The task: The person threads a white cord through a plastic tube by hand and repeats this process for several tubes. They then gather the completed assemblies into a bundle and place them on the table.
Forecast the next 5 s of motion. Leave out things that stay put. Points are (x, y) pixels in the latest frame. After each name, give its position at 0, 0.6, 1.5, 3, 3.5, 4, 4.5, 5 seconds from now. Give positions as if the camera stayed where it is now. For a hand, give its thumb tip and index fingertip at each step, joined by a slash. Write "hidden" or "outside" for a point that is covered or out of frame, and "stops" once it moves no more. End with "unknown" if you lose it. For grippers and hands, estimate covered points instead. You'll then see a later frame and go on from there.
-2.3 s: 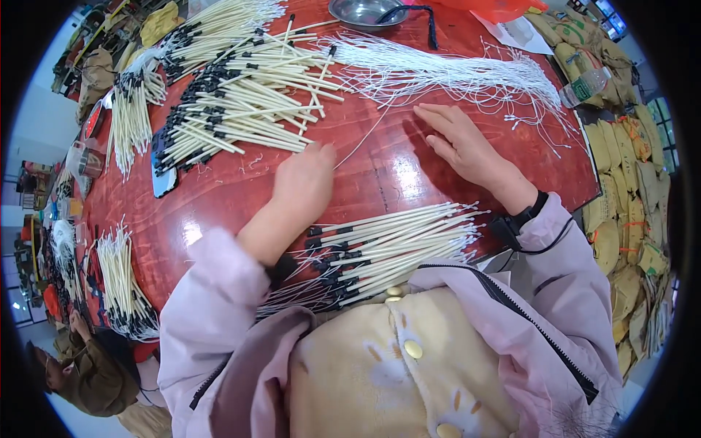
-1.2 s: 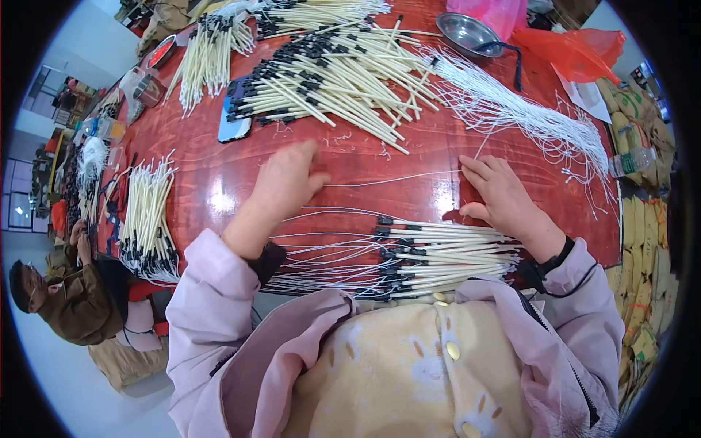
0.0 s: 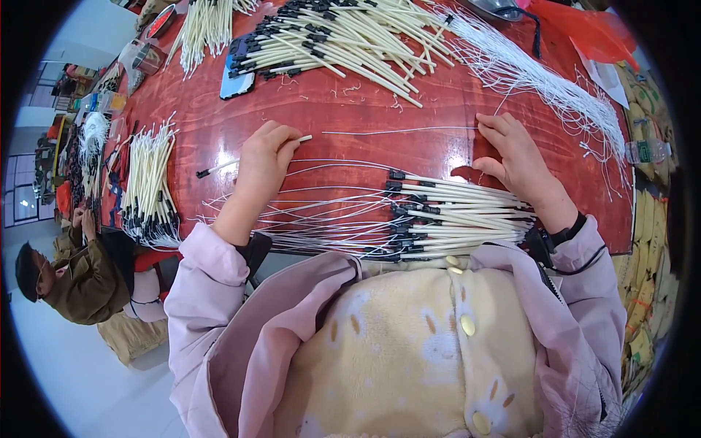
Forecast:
white cord: (422, 128) (421, 128) (418, 129) (429, 123) (300, 171) hidden hidden hidden
cream plastic tube with black tip: (254, 155) (262, 147) hidden (374, 119) (455, 181) hidden hidden hidden
white cord: hidden hidden hidden hidden hidden hidden (498, 121) (520, 121)
right hand: (474, 167)/(483, 125) (473, 171)/(482, 125) (474, 171)/(482, 125) (436, 127)/(439, 122) (518, 212)/(524, 202) (528, 146)/(526, 123) (518, 150)/(517, 134) (522, 153)/(527, 121)

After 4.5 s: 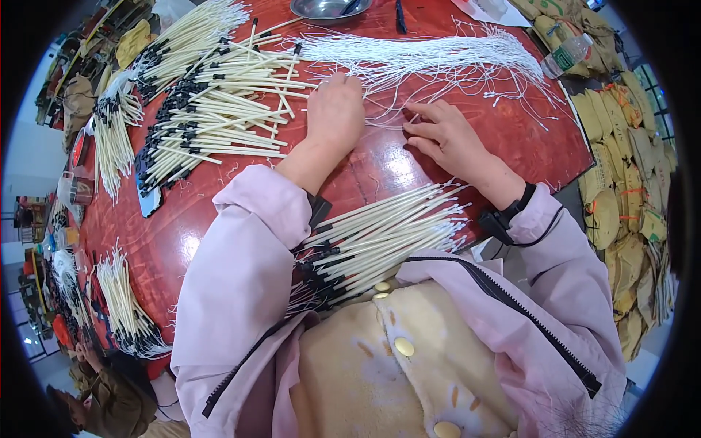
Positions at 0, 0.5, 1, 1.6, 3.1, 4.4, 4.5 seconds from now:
white cord: (383, 124) (404, 113) (355, 155) (329, 170) (323, 179) (351, 165) (343, 168)
cream plastic tube with black tip: hidden hidden hidden hidden (202, 257) (281, 186) (282, 185)
left hand: (360, 105)/(357, 97) (391, 112)/(386, 108) (328, 177)/(320, 173) (246, 204)/(244, 214) (230, 238)/(231, 227) (258, 203)/(245, 197) (235, 212)/(222, 210)
right hand: (416, 141)/(408, 125) (420, 142)/(410, 109) (393, 174)/(382, 130) (381, 205)/(372, 146) (374, 199)/(370, 146) (361, 180)/(344, 139) (348, 177)/(333, 151)

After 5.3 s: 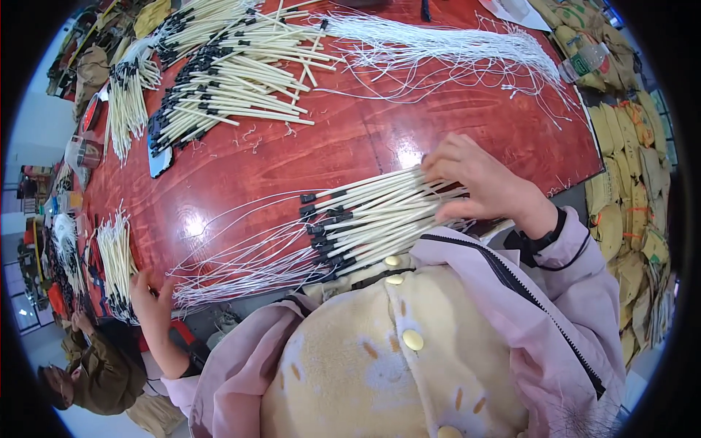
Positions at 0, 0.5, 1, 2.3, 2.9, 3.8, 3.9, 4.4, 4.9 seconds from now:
white cord: hidden (402, 101) (397, 134) (343, 151) (335, 154) (361, 135) (365, 136) (338, 141) (229, 245)
cream plastic tube with black tip: hidden hidden hidden (196, 143) (196, 221) (293, 151) (294, 150) (291, 156) (374, 196)
left hand: (163, 278)/(153, 269) (387, 131)/(391, 116) (373, 134)/(365, 130) (223, 138)/(227, 127) (228, 201)/(228, 192) (341, 158)/(338, 150) (321, 155)/(315, 147) (248, 153)/(237, 156) (127, 278)/(122, 273)
right hand: (439, 200)/(435, 180) (416, 147)/(412, 113) (423, 176)/(421, 125) (404, 178)/(399, 129) (399, 178)/(396, 128) (376, 183)/(360, 127) (379, 167)/(366, 115) (345, 143)/(341, 138) (452, 182)/(457, 177)

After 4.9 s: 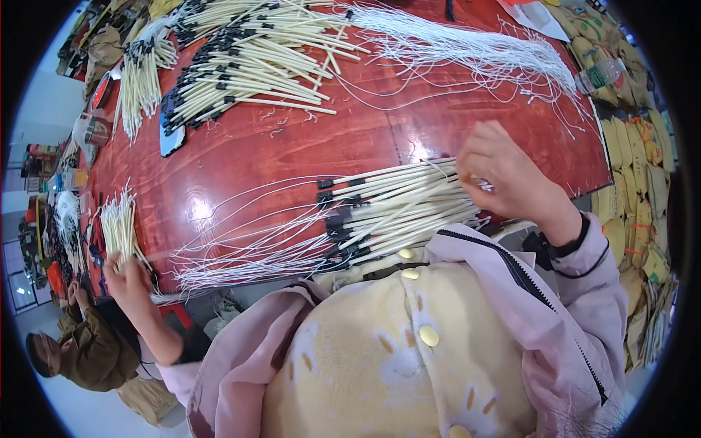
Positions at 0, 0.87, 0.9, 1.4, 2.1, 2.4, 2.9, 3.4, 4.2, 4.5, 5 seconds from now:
white cord: hidden (396, 112) (397, 112) (405, 102) (438, 81) (377, 112) (367, 118) (358, 131) stops
cream plastic tube with black tip: hidden hidden hidden hidden hidden hidden hidden hidden (240, 137) (205, 207) (214, 207)
left hand: (128, 257)/(124, 252) (371, 111)/(370, 104) (372, 110)/(371, 103) (403, 98)/(399, 97) (416, 42)/(407, 37) (300, 94)/(290, 98) (271, 171)/(264, 174) (263, 171)/(255, 172) (261, 130)/(263, 123) (220, 197)/(221, 192) (230, 197)/(231, 192)
right hand: (470, 179)/(476, 174) (412, 122)/(416, 117) (413, 122)/(418, 117) (408, 114)/(412, 106) (448, 112)/(455, 108) (440, 136)/(437, 123) (424, 151)/(419, 92) (419, 169)/(413, 108) (417, 164)/(415, 110) (415, 165)/(415, 110) (411, 167)/(415, 110)

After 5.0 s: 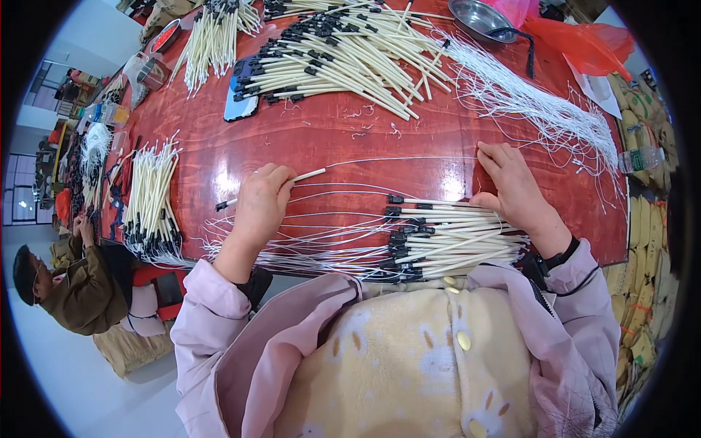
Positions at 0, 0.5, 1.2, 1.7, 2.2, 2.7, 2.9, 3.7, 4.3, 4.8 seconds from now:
white cord: (427, 157) (426, 158) (424, 156) (423, 152) (423, 151) (421, 150) (419, 151) (421, 151) (428, 160) (435, 169)
cream plastic tube with black tip: (269, 187) (271, 187) (270, 187) (272, 186) (273, 185) (272, 186) (272, 185) (280, 174) (291, 177) (291, 175)
left hand: (290, 182)/(291, 177) (292, 179)/(292, 176) (289, 181)/(291, 178) (293, 178)/(294, 175) (295, 177)/(294, 175) (294, 175)/(294, 173) (295, 173)/(293, 172) (300, 164)/(298, 160) (327, 169)/(343, 155) (328, 169)/(331, 164)

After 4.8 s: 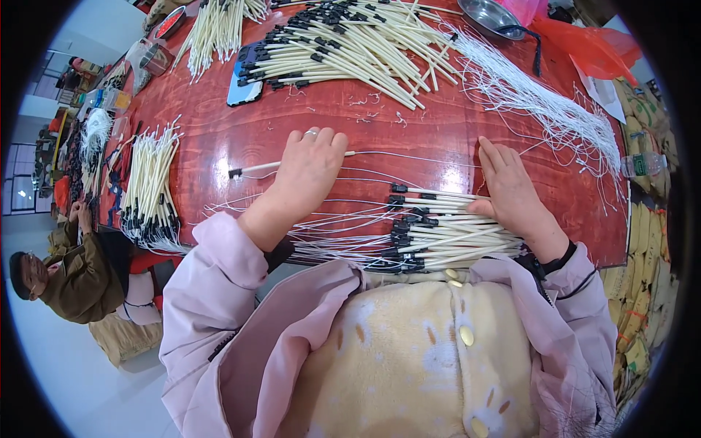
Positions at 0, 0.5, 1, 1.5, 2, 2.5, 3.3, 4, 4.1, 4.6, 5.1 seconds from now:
white cord: (438, 161) (456, 162) (470, 154) (462, 157) (299, 191) hidden hidden hidden hidden hidden hidden
cream plastic tube with black tip: (291, 162) (307, 155) (398, 142) (401, 142) (433, 181) (445, 195) stops
white cord: hidden hidden hidden hidden hidden hidden (473, 152) (443, 159) (441, 159) (437, 157) (433, 156)
cream plastic tube with black tip: hidden hidden hidden hidden hidden hidden hidden hidden hidden (303, 115) (259, 178)
left hand: (330, 156)/(333, 152) (348, 149)/(354, 145) (448, 157)/(449, 147) (336, 151)/(324, 145) (194, 191)/(188, 186) (344, 137)/(340, 123) (432, 138)/(424, 137) (357, 127)/(347, 114) (388, 112)/(388, 103) (347, 118)/(352, 113) (295, 168)/(295, 162)
right hand: (469, 204)/(484, 148) (490, 222)/(490, 161) (459, 209)/(462, 151) (451, 161)/(452, 142) (511, 195)/(522, 194) (508, 173)/(518, 134) (497, 210)/(506, 152) (492, 212)/(496, 152) (490, 211)/(496, 154) (489, 204)/(497, 154) (483, 205)/(496, 154)

